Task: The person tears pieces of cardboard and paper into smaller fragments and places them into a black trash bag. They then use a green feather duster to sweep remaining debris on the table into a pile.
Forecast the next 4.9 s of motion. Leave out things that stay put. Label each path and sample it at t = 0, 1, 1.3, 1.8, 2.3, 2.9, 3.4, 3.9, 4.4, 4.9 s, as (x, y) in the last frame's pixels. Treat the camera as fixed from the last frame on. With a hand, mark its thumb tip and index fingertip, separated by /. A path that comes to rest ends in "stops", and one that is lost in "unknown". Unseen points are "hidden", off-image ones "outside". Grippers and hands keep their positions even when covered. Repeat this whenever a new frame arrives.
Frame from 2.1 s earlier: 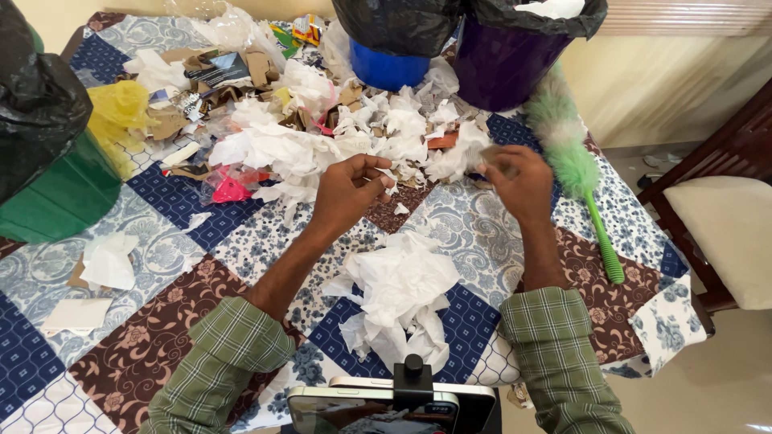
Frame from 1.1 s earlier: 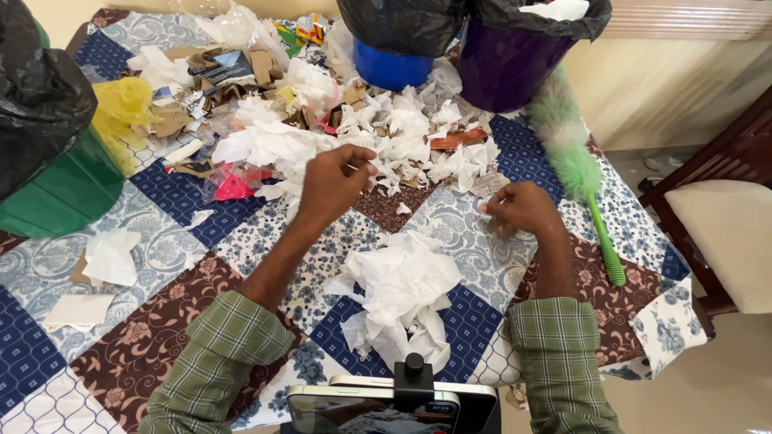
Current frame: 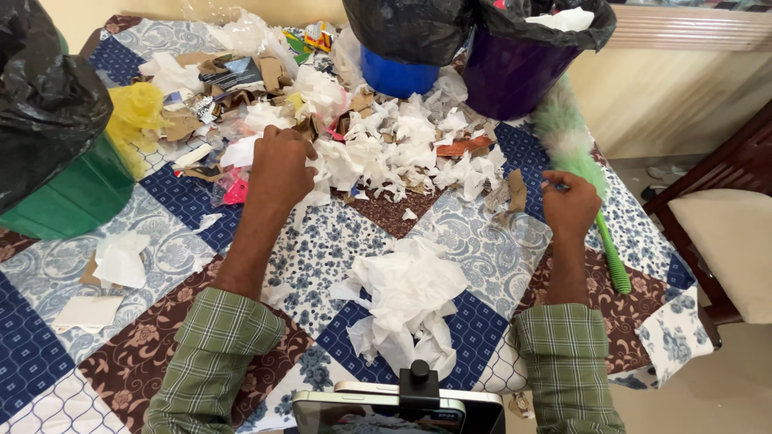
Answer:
orange patterned cardboard piece: (463, 147) (463, 147) (463, 147) (463, 147) (456, 150) (493, 113) (476, 128) (476, 124) (420, 145) (521, 145)
left hand: (314, 175)/(315, 160) (372, 169)/(374, 158) (398, 184)/(400, 170) (409, 229)/(408, 224) (415, 240)/(411, 232) (411, 217)/(410, 200) (409, 217)/(406, 203) (406, 214)/(405, 197) (390, 213)/(397, 178) (374, 212)/(371, 188)
right hand: (544, 182)/(547, 170) (552, 165)/(567, 161) (444, 182)/(443, 167) (430, 210)/(426, 205) (451, 178)/(450, 165) (485, 153)/(495, 124) (494, 149)/(495, 129) (481, 151)/(486, 138) (434, 166)/(439, 153) (538, 155)/(543, 150)

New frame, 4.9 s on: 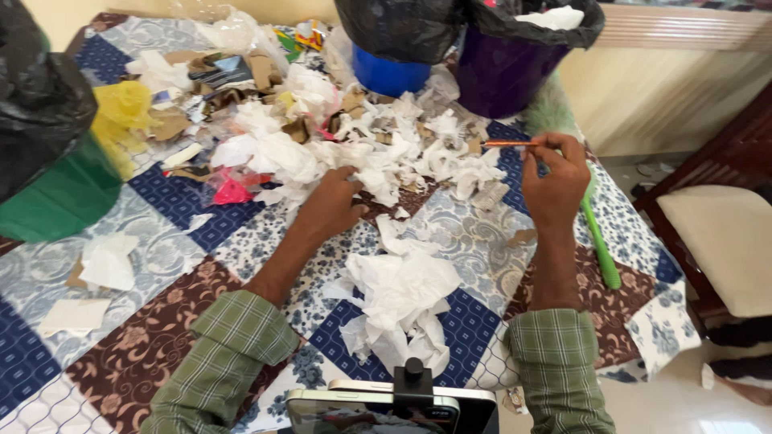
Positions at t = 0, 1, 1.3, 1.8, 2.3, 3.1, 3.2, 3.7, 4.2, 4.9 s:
orange patterned cardboard piece: (509, 143) (533, 243) stops
crumpled white tissue piece: (376, 178) (376, 178) (395, 161) (394, 169) (436, 164) (414, 207) (422, 201) (385, 236) hidden hidden
left hand: (365, 211)/(362, 188) (368, 198)/(365, 191) (375, 192)/(377, 167) (388, 197)/(394, 166) (391, 212)/(396, 186) (394, 220)/(399, 208) (390, 212)/(399, 203) (383, 212)/(386, 202) (413, 253)/(425, 208) (404, 271)/(438, 253)
right hand: (527, 153)/(531, 148) (491, 196)/(506, 196) (417, 184)/(424, 150) (404, 187)/(408, 152) (452, 165)/(451, 152) (423, 203)/(417, 198) (430, 201)/(423, 190) (394, 233)/(390, 222) (438, 191)/(435, 188) (436, 186)/(435, 150)

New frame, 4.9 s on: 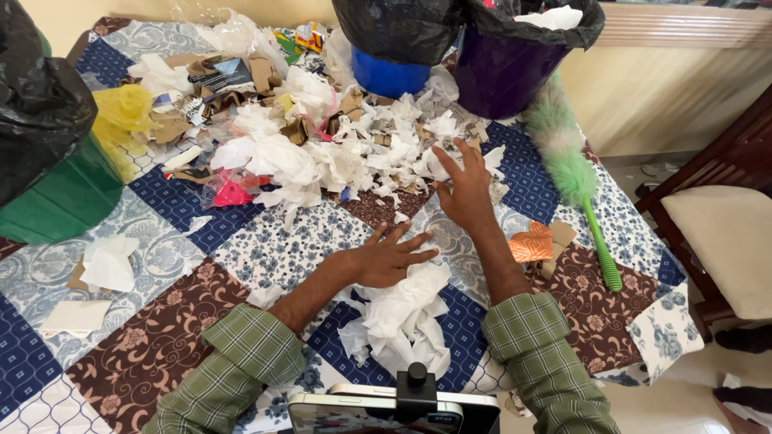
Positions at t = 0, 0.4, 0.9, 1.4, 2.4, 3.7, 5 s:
heap of white tissue paper: (398, 307) (397, 305) (395, 297) (395, 297) (395, 295) (387, 275) (379, 269)
torn white tissue piece: (437, 163) (432, 161) (452, 156) (440, 175) (412, 229) hidden hidden
left hand: (403, 271)/(438, 253) (405, 269)/(438, 243) (416, 227)/(423, 204) (386, 179)/(395, 179) (409, 220)/(404, 185) (386, 258)/(416, 225) (413, 214)/(411, 188)
right hand: (435, 185)/(434, 150) (442, 171)/(433, 155) (466, 152)/(469, 142) (461, 167)/(452, 162) (425, 215)/(413, 212) (439, 205)/(438, 200) (468, 157)/(463, 152)

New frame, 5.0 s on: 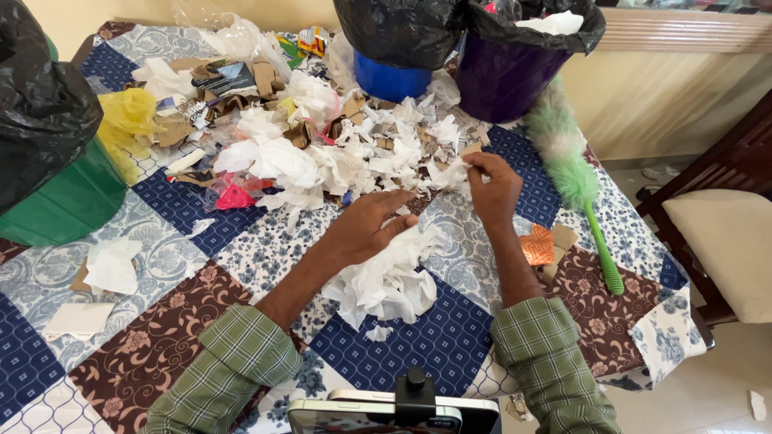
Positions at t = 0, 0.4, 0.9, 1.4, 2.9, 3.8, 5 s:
small white tissue scrap: (449, 174) (435, 180) (398, 226) hidden hidden hidden hidden
small white tissue scrap: hidden hidden hidden (475, 174) (407, 199) hidden hidden
left hand: (416, 219)/(414, 193) (390, 188)/(390, 193) (363, 173)/(389, 188) (399, 244)/(432, 222) (366, 172)/(389, 185) (397, 214)/(397, 209) (391, 193)/(363, 145)
right hand: (470, 162)/(466, 156) (448, 178)/(445, 165) (405, 218)/(395, 205) (485, 169)/(483, 158) (417, 198)/(415, 194) (419, 200)/(397, 187) (413, 179)/(410, 171)

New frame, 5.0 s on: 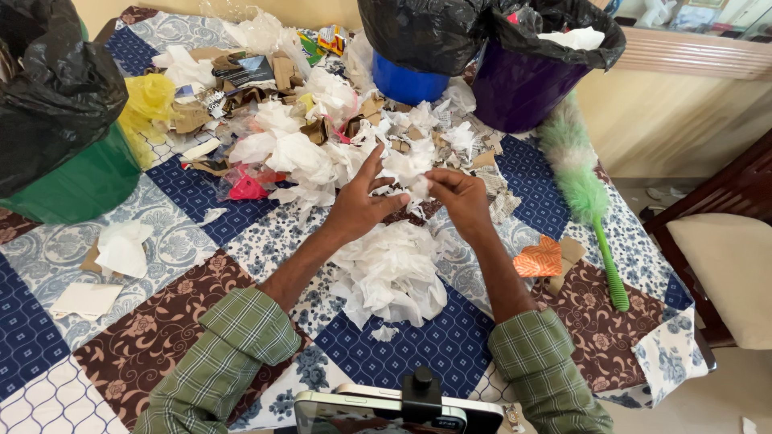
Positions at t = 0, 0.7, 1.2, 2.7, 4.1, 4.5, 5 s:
white tissue wad: (410, 171) (407, 180) (502, 223) (494, 266) (425, 240) (429, 233) hidden
left hand: (407, 197)/(381, 147) (390, 192)/(394, 178) (384, 208)/(403, 183) (394, 214)/(406, 198) (410, 251)/(398, 186) (418, 240)/(409, 204) (419, 227)/(399, 179)
right hand: (428, 184)/(425, 176) (409, 197)/(418, 169) (504, 227)/(492, 210) (513, 253)/(513, 251) (428, 213)/(411, 197) (434, 221)/(428, 213) (419, 217)/(414, 201)

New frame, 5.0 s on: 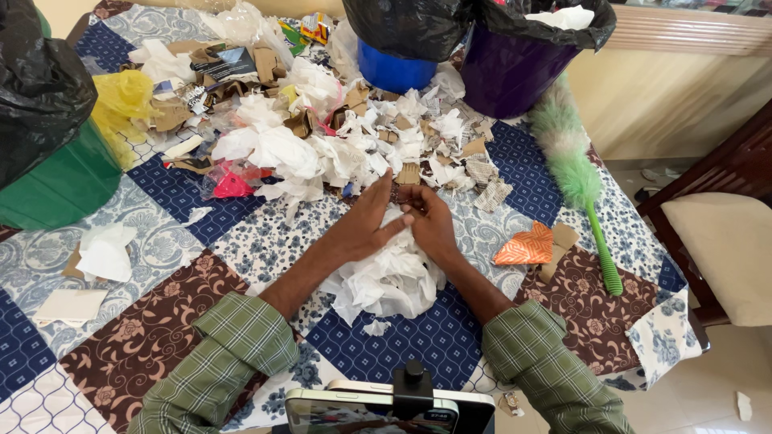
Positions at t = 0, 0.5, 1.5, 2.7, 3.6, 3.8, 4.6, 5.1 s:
corrugated cardboard piece: (408, 175) (409, 176) (464, 152) hidden (526, 239) stops
small black and silver wrapper: hidden hidden hidden hidden hidden (456, 147) (481, 180) (524, 245)
left hand: (407, 220)/(386, 171) (414, 253)/(426, 230) (414, 251)/(409, 238) (409, 245)/(424, 216) (403, 199)/(399, 169) (399, 195)/(396, 170) (401, 199)/(399, 185) (400, 201)/(397, 189)
right hand: (408, 209)/(402, 193) (421, 185)/(413, 178) (478, 164)/(491, 135) (479, 189)/(483, 158) (461, 174)/(452, 154) (466, 162)/(467, 144) (487, 186)/(484, 178) (524, 217)/(534, 219)

